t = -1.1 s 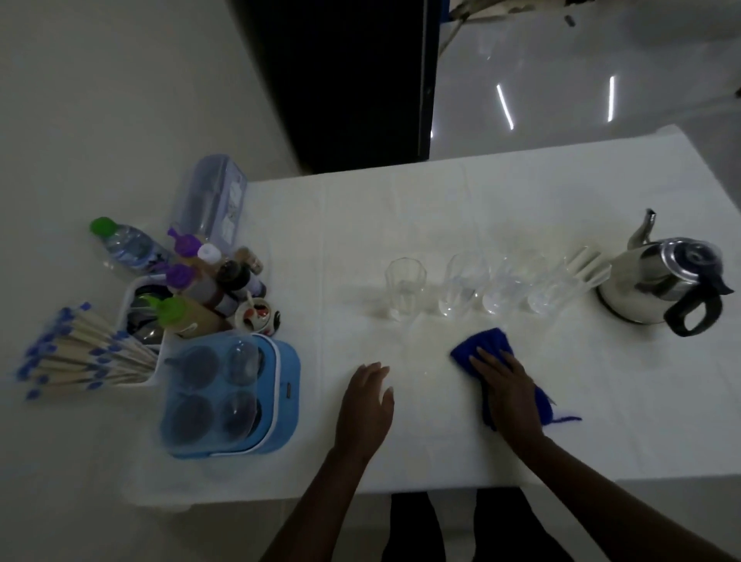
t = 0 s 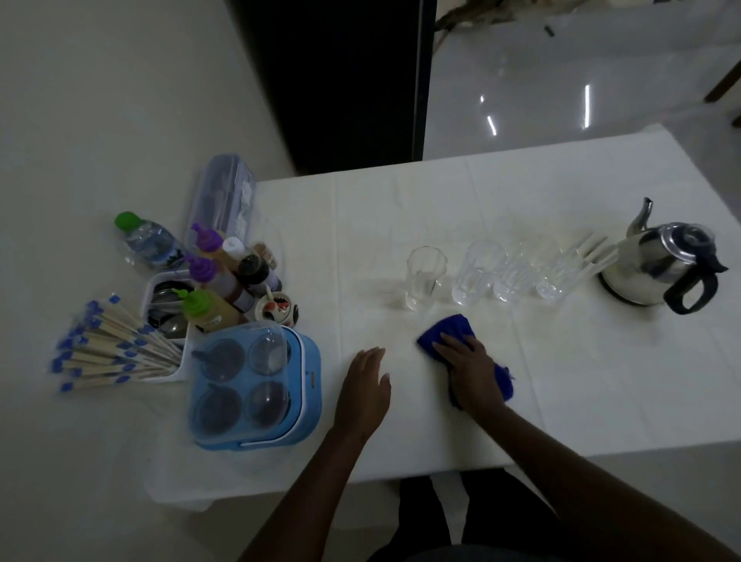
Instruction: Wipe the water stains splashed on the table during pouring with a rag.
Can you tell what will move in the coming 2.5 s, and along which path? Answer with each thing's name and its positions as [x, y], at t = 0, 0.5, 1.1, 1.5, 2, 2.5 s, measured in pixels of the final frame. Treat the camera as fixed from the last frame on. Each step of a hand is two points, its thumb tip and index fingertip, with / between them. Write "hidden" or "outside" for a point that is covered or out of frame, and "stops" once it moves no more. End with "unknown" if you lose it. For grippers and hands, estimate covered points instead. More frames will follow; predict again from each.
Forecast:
blue rag: [463, 360] [462, 364] [450, 358] [471, 356] [522, 344] [568, 339]
left hand: [386, 373]/[381, 349] [390, 374]/[386, 350] [393, 369]/[386, 346] [392, 377]/[387, 355] [438, 365]/[434, 342] [500, 359]/[495, 336]
right hand: [454, 368]/[438, 342] [451, 374]/[438, 346] [434, 370]/[417, 345] [464, 371]/[443, 345] [512, 360]/[492, 332] [561, 362]/[541, 334]

